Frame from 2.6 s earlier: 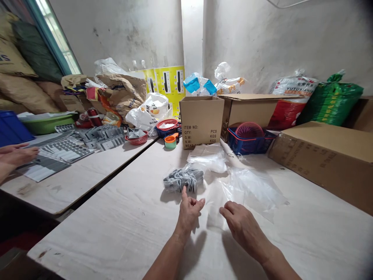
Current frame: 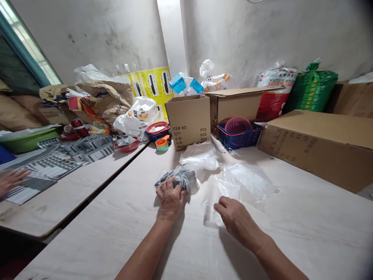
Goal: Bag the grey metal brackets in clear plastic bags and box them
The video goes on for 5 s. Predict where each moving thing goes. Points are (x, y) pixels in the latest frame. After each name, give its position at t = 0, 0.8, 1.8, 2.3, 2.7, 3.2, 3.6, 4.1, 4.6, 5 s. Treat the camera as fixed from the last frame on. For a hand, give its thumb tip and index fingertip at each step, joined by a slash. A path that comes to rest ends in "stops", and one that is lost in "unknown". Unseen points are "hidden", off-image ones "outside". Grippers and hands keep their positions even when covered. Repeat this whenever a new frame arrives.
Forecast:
grey metal bracket: hidden hidden hidden (84, 182) (84, 182) (84, 182) (84, 182) (84, 184) (101, 182) (182, 249)
left hand: (182, 190)/(180, 191) (177, 189)/(179, 191) (179, 197)/(180, 186) (177, 188)/(179, 191) (178, 187)/(180, 191) (181, 202)/(182, 189) (122, 193)/(119, 186) (100, 186)/(99, 183) (99, 186)/(98, 182) (175, 234)/(178, 227)
right hand: (229, 211)/(223, 217) (228, 211)/(222, 218) (227, 212)/(223, 219) (227, 212)/(222, 218) (227, 213)/(222, 219) (223, 211)/(221, 220) (209, 219)/(205, 215) (207, 221)/(204, 212) (208, 216)/(203, 210) (213, 217)/(207, 211)

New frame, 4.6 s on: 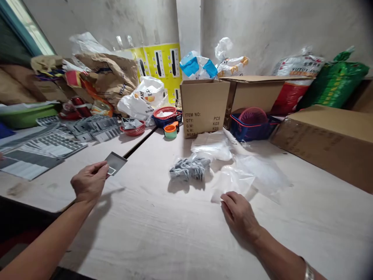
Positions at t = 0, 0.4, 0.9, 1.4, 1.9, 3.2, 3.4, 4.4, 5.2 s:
grey metal bracket: (114, 163) (225, 239) (239, 233) (231, 226) (234, 214) (252, 230) (251, 229) (244, 229) (229, 223)
clear plastic bag: (232, 184) (235, 187) (235, 191) (236, 194) (244, 198) (236, 212) (235, 212) (228, 213) (221, 214)
left hand: (112, 167)/(110, 164) (205, 221)/(204, 214) (226, 214)/(224, 211) (221, 208)/(216, 203) (222, 205)/(218, 201) (216, 210)/(212, 205) (223, 218)/(219, 214) (227, 223)/(225, 229) (214, 213)/(211, 216)
right hand: (226, 203)/(221, 198) (231, 205)/(224, 199) (235, 205)/(226, 202) (232, 215)/(221, 207) (231, 219)/(220, 209) (242, 208)/(245, 208) (244, 206)/(247, 207) (236, 211)/(233, 213) (237, 223)/(238, 220)

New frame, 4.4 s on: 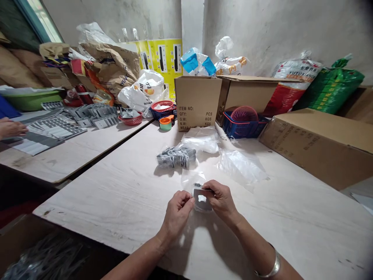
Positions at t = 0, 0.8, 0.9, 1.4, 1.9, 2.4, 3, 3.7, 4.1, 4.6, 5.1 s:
grey metal bracket: (202, 199) (193, 196) (192, 195) (197, 194) (202, 198) (201, 196) (199, 188) (199, 188) (196, 189) (194, 187) (193, 156)
clear plastic bag: (198, 192) (193, 194) (193, 193) (197, 194) (202, 197) (201, 195) (199, 188) (199, 187) (196, 189) (194, 187) (193, 156)
left hand: (195, 199)/(193, 204) (187, 192)/(184, 194) (186, 191)/(184, 193) (187, 195)/(191, 197) (191, 189)/(191, 191) (193, 195)/(193, 193) (194, 208)/(198, 203) (192, 197)/(197, 184) (192, 198)/(196, 194) (189, 189)/(188, 177) (183, 151)/(184, 146)
right hand: (205, 191)/(202, 192) (206, 202)/(207, 199) (206, 201)/(208, 201) (206, 186)/(206, 191) (215, 189)/(216, 193) (210, 196)/(212, 198) (204, 200)/(198, 200) (200, 198)/(196, 200) (204, 191)/(196, 191) (207, 184)/(205, 191) (199, 159)/(196, 163)

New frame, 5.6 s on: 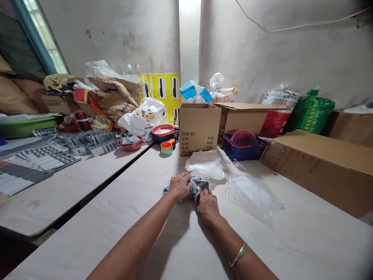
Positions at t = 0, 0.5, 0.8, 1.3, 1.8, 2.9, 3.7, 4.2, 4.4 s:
left hand: (192, 183)/(192, 175) (191, 187)/(191, 177) (199, 195)/(197, 183) (194, 182)/(193, 175) (192, 183)/(195, 178) (203, 219)/(202, 226) (203, 222)/(203, 227) stops
right hand: (197, 202)/(197, 193) (198, 204)/(200, 192) (203, 205)/(204, 189) (198, 202)/(201, 188) (201, 200)/(195, 190) (209, 204)/(202, 189) (206, 205)/(196, 193) (204, 207)/(194, 196) (204, 207)/(193, 196)

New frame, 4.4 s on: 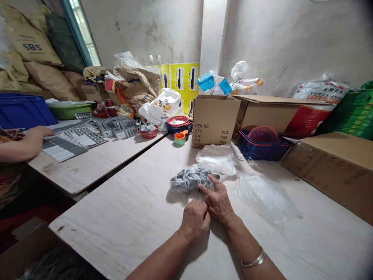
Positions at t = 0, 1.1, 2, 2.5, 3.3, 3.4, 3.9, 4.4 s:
clear plastic bag: hidden hidden (263, 190) (264, 192) (246, 240) (245, 236) (239, 223) (242, 218)
left hand: (206, 212)/(206, 215) (204, 206)/(205, 210) (217, 215)/(212, 218) (246, 225)/(242, 233) (239, 222)/(236, 218) (237, 220)/(234, 216) (233, 221)/(228, 217) (235, 216)/(227, 216)
right hand: (209, 198)/(200, 185) (212, 191)/(206, 180) (276, 207)/(273, 206) (272, 203)/(269, 208) (263, 206)/(259, 204) (265, 207)/(264, 202) (255, 216)/(253, 218) (262, 206)/(257, 197)

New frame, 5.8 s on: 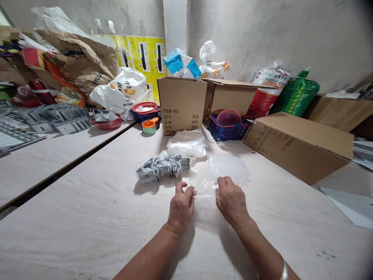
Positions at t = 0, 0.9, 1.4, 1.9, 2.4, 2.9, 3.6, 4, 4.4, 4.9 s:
clear plastic bag: (205, 194) (201, 190) (200, 188) (203, 188) (203, 186) (203, 186) (204, 181) (204, 182) (202, 180) (201, 182)
left hand: (193, 194)/(197, 191) (196, 197)/(195, 186) (191, 194)/(191, 185) (195, 199)/(192, 186) (191, 190)/(193, 193) (190, 191)/(191, 195) (188, 190)/(189, 192) stops
right hand: (221, 187)/(218, 185) (209, 191)/(210, 194) (213, 193)/(212, 189) (217, 191)/(210, 193) (211, 195)/(206, 192) (215, 193)/(212, 193) (222, 192)/(217, 194) (221, 193)/(216, 196) (218, 193)/(215, 196) (217, 194)/(215, 198)

